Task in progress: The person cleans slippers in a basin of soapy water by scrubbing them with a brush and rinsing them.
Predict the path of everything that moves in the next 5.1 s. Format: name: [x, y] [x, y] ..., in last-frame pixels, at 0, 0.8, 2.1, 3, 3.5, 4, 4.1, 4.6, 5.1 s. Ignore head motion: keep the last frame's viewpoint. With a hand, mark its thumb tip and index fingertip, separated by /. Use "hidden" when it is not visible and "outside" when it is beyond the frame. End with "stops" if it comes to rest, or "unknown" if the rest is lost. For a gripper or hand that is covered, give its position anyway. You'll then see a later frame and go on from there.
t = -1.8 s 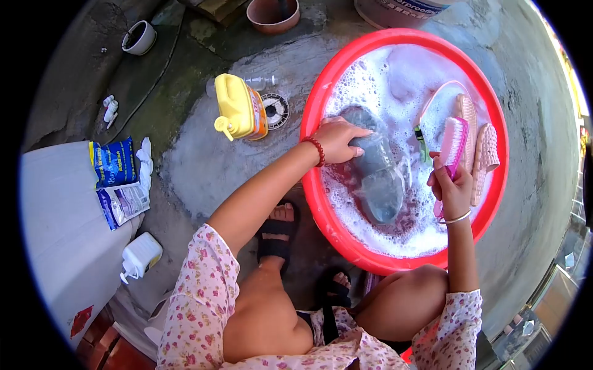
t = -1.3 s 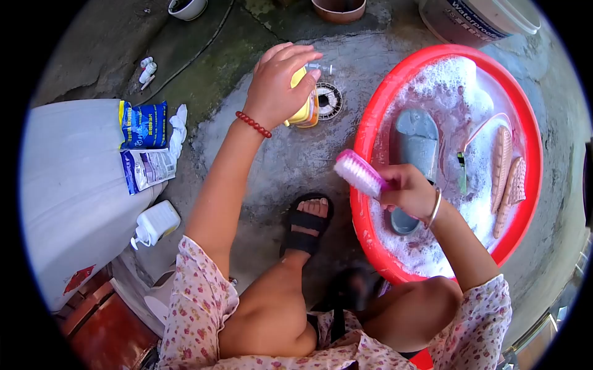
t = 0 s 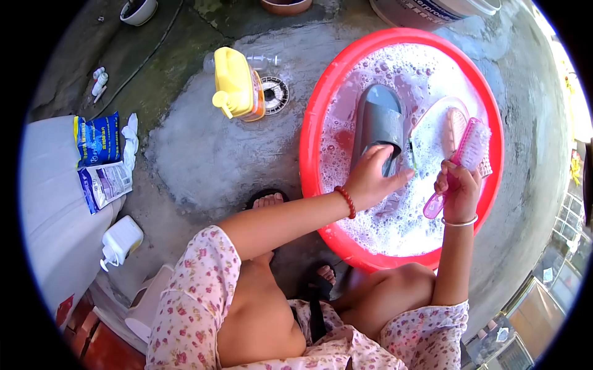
gray slide slipper: [378, 137] [432, 90] [316, 138] [308, 151] [315, 141] [316, 148] [314, 145] [308, 138] [306, 139]
pink scrub brush: [463, 162] [485, 170] [315, 163] [316, 114] [339, 150] [337, 160] [344, 128] [337, 172] [341, 157]
left hand: [406, 172]/[392, 155] [422, 130]/[431, 130] [276, 116]/[313, 107] [284, 121]/[325, 114] [323, 131]/[322, 109] [315, 127]/[318, 108] [316, 129]/[315, 110] [318, 136]/[312, 121] [318, 138]/[311, 124]
right hand: [452, 165]/[449, 161] [476, 173]/[473, 161] [308, 187]/[316, 154] [309, 131]/[320, 105] [329, 169]/[346, 140] [326, 176]/[344, 148] [330, 151]/[349, 126] [324, 183]/[348, 155] [333, 170]/[348, 148]

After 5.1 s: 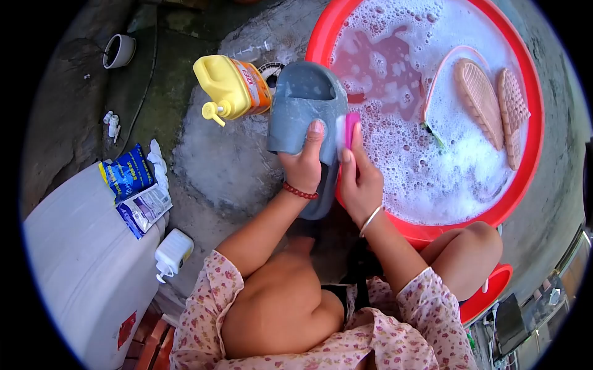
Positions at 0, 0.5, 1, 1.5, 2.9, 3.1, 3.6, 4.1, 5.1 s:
gray slide slipper: [309, 125] [311, 123] [311, 129] [321, 166] [324, 185] [317, 184] [303, 169] [304, 171] [309, 169]
pink scrub brush: [351, 137] [351, 68] [367, 94] [400, 136] [365, 182] [356, 187] [342, 136] [347, 169] [349, 126]
left hand: [316, 124]/[308, 109] [323, 126]/[318, 110] [329, 141]/[324, 116] [359, 197]/[363, 172] [364, 228]/[379, 195] [367, 222]/[375, 196] [336, 177]/[338, 148] [301, 126]/[369, 134] [313, 129]/[368, 141]
right hand: [344, 154]/[358, 124] [354, 93]/[364, 66] [370, 114]/[373, 87] [403, 147]/[396, 126] [371, 209]/[361, 174] [360, 211]/[356, 175] [345, 168]/[352, 126] [343, 188]/[350, 153] [343, 149]/[356, 120]

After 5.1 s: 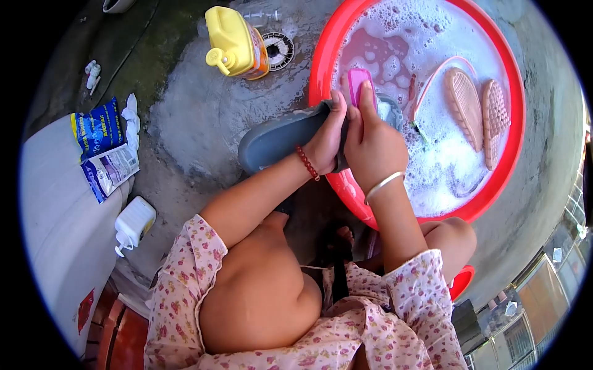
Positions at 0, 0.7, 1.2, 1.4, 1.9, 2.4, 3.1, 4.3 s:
gray slide slipper: [310, 129] [313, 133] [318, 129] [313, 131] [316, 130] [316, 131] [311, 132] [321, 114]
pink scrub brush: [360, 94] [378, 92] [361, 151] [374, 91] [366, 157] [380, 117] [352, 136] [331, 154]
left hand: [325, 90]/[371, 113] [341, 95]/[378, 110] [334, 94]/[378, 112] [330, 91]/[373, 107] [336, 96]/[376, 109] [335, 93]/[374, 106] [314, 85]/[379, 106] [323, 160]/[312, 136]
right hand: [352, 113]/[366, 91] [369, 111]/[386, 84] [352, 174]/[368, 138] [366, 114]/[380, 85] [357, 174]/[376, 142] [372, 137]/[387, 106] [340, 159]/[359, 127] [327, 174]/[335, 157]

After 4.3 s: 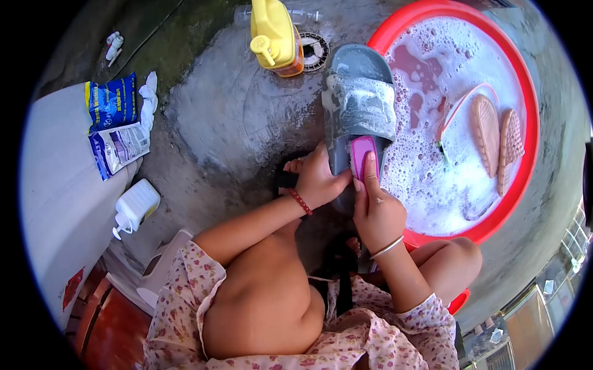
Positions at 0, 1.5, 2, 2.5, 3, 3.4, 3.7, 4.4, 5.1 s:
gray slide slipper: [358, 122] [368, 118] [367, 113] [367, 105] [365, 105] [370, 105] [371, 104] [372, 108] [365, 106]
pink scrub brush: [364, 163] [386, 165] [359, 64] [360, 49] [360, 55] [382, 125] [389, 58] [379, 170] [360, 128]
left hand: [353, 168]/[345, 143] [363, 162]/[347, 139] [362, 162]/[344, 137] [361, 159]/[344, 131] [359, 160]/[335, 123] [365, 152]/[344, 128] [363, 152]/[343, 126] [360, 155]/[346, 125] [359, 167]/[350, 131]
right hand: [358, 183]/[367, 167] [376, 207]/[388, 169] [374, 135]/[377, 119] [355, 122]/[359, 95] [355, 127]/[358, 118] [375, 141]/[392, 111] [378, 126]/[390, 96] [373, 208]/[386, 182] [358, 158]/[367, 125]

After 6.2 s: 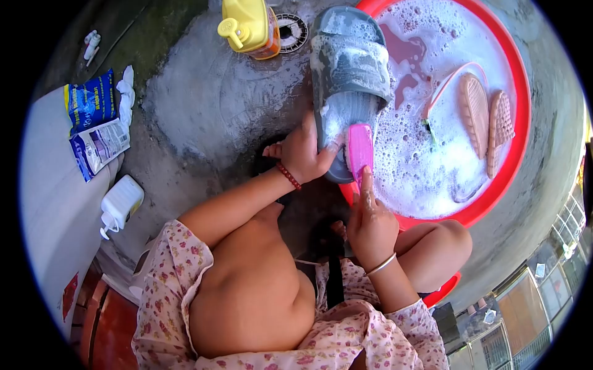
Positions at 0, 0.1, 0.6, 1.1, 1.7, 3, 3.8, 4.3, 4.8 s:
gray slide slipper: [348, 91] [350, 88] [346, 90] [344, 87] [294, 110] [336, 143] [345, 141] [349, 144] [349, 138]
pink scrub brush: [360, 157] [367, 116] [349, 130] [361, 173] [368, 121] [355, 129] [378, 87] [372, 74] [344, 120]
left hand: [337, 141]/[326, 116] [342, 137]/[330, 112] [335, 139]/[322, 115] [332, 114]/[325, 114] [337, 142]/[337, 140] [329, 138]/[320, 125] [341, 135]/[332, 122] [347, 133]/[328, 122] [344, 133]/[321, 121]
right hand: [356, 196]/[369, 167] [361, 146]/[375, 115] [354, 172]/[362, 139] [369, 210]/[377, 181] [362, 159]/[375, 129] [364, 159]/[366, 133] [376, 110]/[383, 91] [375, 104]/[378, 73] [359, 147]/[354, 112]

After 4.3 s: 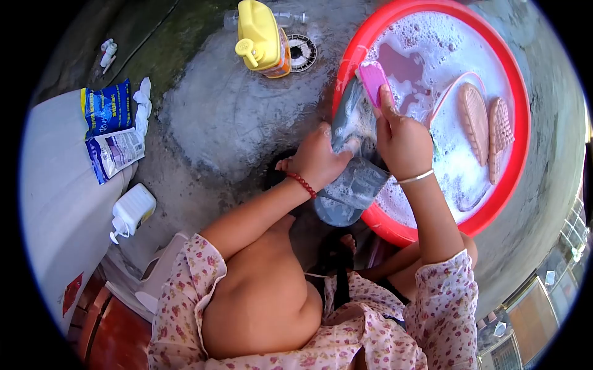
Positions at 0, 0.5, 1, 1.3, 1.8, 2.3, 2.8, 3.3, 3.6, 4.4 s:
gray slide slipper: [357, 154] [357, 149] [354, 154] [341, 155] [351, 157] [345, 150] [350, 147] stops
pink scrub brush: [375, 89] [351, 131] [380, 83] [383, 116] [380, 90] [397, 113] [389, 155] [392, 144] [369, 172] [417, 127]
left hand: [354, 144]/[337, 134] [351, 145]/[331, 134] [350, 147]/[330, 138] [338, 145]/[325, 131] [347, 123]/[339, 98] [350, 124]/[332, 104] [356, 116]/[332, 101] [360, 116]/[330, 99] [358, 116]/[330, 95] [358, 120]/[331, 97]
right hand: [379, 116]/[381, 87] [366, 156]/[360, 124] [384, 105]/[389, 82] [382, 143]/[391, 116] [374, 119]/[389, 92] [389, 138]/[403, 112] [386, 166]/[394, 149] [391, 155]/[374, 151] [367, 181]/[375, 163] [418, 145]/[416, 127]

